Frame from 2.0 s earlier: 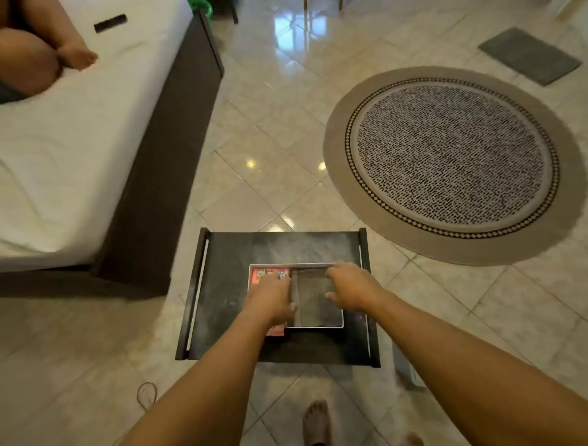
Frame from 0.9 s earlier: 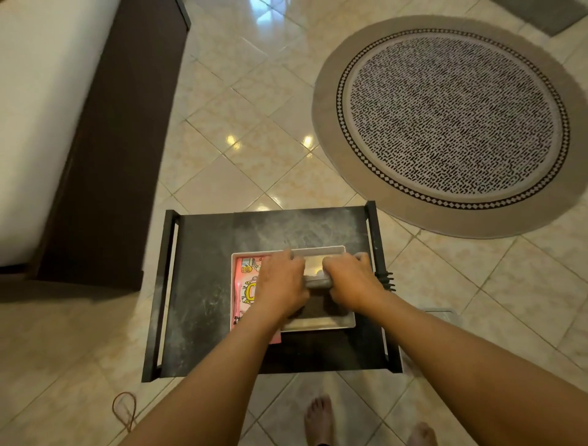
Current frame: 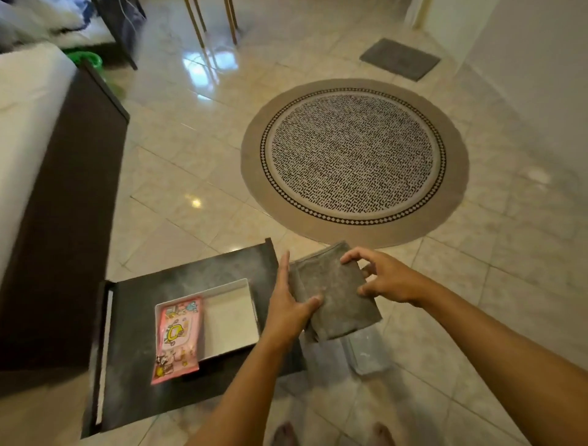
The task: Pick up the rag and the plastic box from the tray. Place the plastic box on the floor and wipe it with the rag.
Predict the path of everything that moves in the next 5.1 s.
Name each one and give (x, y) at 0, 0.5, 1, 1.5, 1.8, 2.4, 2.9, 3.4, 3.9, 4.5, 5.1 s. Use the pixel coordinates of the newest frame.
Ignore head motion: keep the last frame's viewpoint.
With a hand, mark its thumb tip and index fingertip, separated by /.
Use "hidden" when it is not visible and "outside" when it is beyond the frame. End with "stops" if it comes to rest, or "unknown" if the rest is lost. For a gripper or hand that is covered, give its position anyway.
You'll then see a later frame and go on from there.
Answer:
folded gray rag: (333, 292) (363, 340) (359, 345) (360, 352) (354, 346) (354, 349) (347, 342) (345, 340) (342, 341) (347, 358) (350, 358)
small white lidded plastic box: (369, 349) (369, 349) (369, 349) (369, 349) (358, 348) (352, 336) (353, 343) (354, 343) (353, 339) (344, 330) (344, 329)
left hand: (324, 297)/(292, 254) (356, 343)/(349, 320) (351, 345)/(347, 326) (365, 357)/(363, 331) (367, 349)/(364, 325) (370, 349)/(371, 329) (363, 337)/(361, 317) (361, 333)/(358, 314) (355, 333)/(351, 314) (366, 358)/(360, 336) (362, 359)/(353, 334)
right hand: (358, 293)/(341, 266) (381, 343)/(368, 321) (376, 335)/(370, 312) (380, 355)/(373, 320) (376, 352)/(369, 319) (373, 351)/(366, 319) (371, 350)/(365, 318) (368, 345)/(362, 317) stops

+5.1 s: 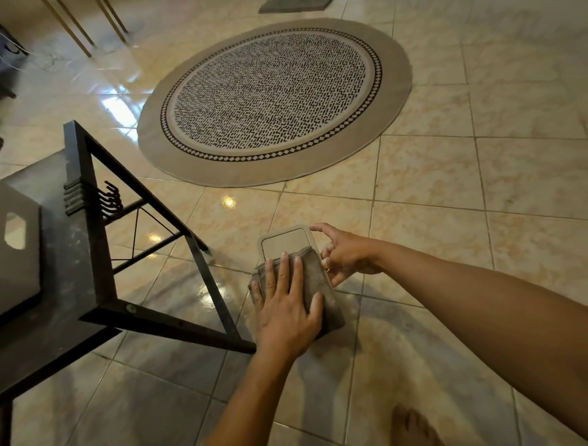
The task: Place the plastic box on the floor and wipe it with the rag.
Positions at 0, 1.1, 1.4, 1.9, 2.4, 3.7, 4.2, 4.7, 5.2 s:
folded gray rag: (296, 294) (291, 275) (290, 282) (284, 267) (279, 268) (280, 296) (289, 292) (272, 280) (290, 316)
small white lidded plastic box: (295, 269) (296, 272) (292, 268) (298, 283) (302, 282) (290, 273) (288, 272) (299, 283) (285, 270)
left hand: (317, 289)/(292, 253) (313, 267)/(306, 235) (312, 276)/(302, 244) (301, 254)/(288, 225) (296, 256)/(284, 226) (298, 286)/(273, 258) (312, 275)/(296, 245) (292, 259)/(278, 231) (316, 296)/(290, 263)
right hand: (325, 265)/(306, 226) (326, 273)/(303, 226) (324, 273)/(303, 227) (325, 272)/(303, 227) (318, 268)/(298, 224) (314, 267)/(296, 227) stops

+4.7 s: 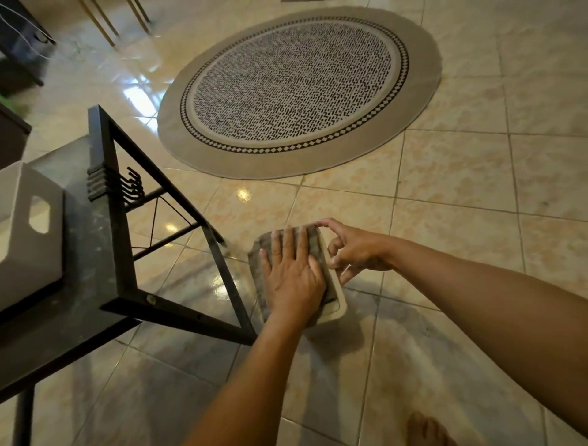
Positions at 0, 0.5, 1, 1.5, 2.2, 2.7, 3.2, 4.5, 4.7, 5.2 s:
folded gray rag: (290, 277) (308, 315) (301, 280) (297, 273) (290, 270) (290, 266) (298, 265) (274, 266) (296, 267) (270, 264)
small white lidded plastic box: (319, 280) (304, 267) (324, 267) (322, 259) (300, 265) (297, 265) (286, 269) (295, 260) (283, 269) (291, 259)
left hand: (312, 256)/(298, 226) (336, 295)/(310, 260) (331, 280)/(334, 243) (338, 255)/(309, 225) (319, 262)/(309, 229) (317, 255)/(305, 225) (333, 256)/(315, 222) (300, 252)/(287, 222) (326, 257)/(321, 225) (297, 247)/(283, 218)
right hand: (334, 267)/(312, 223) (339, 267)/(314, 226) (344, 216)/(333, 208) (339, 240)/(328, 218) (337, 255)/(316, 224) (336, 255)/(318, 225) (339, 250)/(317, 225) (334, 252)/(315, 222) (336, 253)/(313, 222) (330, 252)/(311, 219)

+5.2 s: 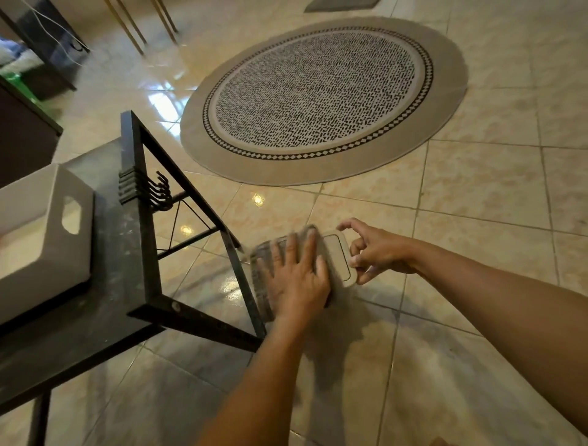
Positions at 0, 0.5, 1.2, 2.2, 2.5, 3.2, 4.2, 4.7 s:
folded gray rag: (289, 273) (277, 281) (312, 268) (311, 265) (310, 278) (294, 274) (318, 268) (305, 262)
left hand: (318, 257)/(305, 226) (297, 264)/(275, 237) (345, 265)/(345, 232) (335, 253)/(329, 223) (341, 268)/(331, 236) (320, 268)/(312, 236) (349, 257)/(337, 227) (330, 251)/(316, 220)

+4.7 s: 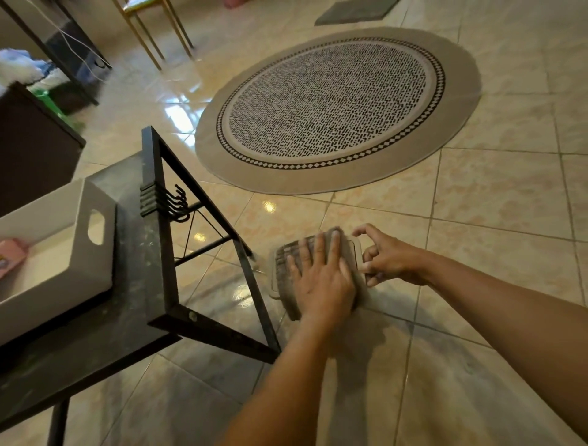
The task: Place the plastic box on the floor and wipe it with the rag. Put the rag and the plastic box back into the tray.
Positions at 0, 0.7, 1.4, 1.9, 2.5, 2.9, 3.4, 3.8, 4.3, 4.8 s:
folded gray rag: (317, 272) (302, 290) (311, 277) (316, 277) (315, 282) (326, 262) (327, 262) (313, 240) outside (12, 255)
small white lidded plastic box: (315, 269) (315, 270) (345, 278) (348, 282) (341, 284) (341, 283) (344, 278) stops
left hand: (342, 261)/(328, 230) (330, 282)/(309, 254) (334, 267)/(329, 236) (344, 255)/(333, 225) (336, 266)/(319, 237) (329, 239)/(302, 214) (312, 251)/(308, 259) (293, 203)/(279, 186) outside outside
right hand: (365, 270)/(348, 237) (363, 266)/(348, 236) (370, 266)/(359, 249) (364, 275)/(346, 232) (356, 277)/(340, 232) (364, 270)/(343, 223) (371, 261)/(358, 219) (310, 187)/(323, 170) outside (11, 253)/(10, 229)

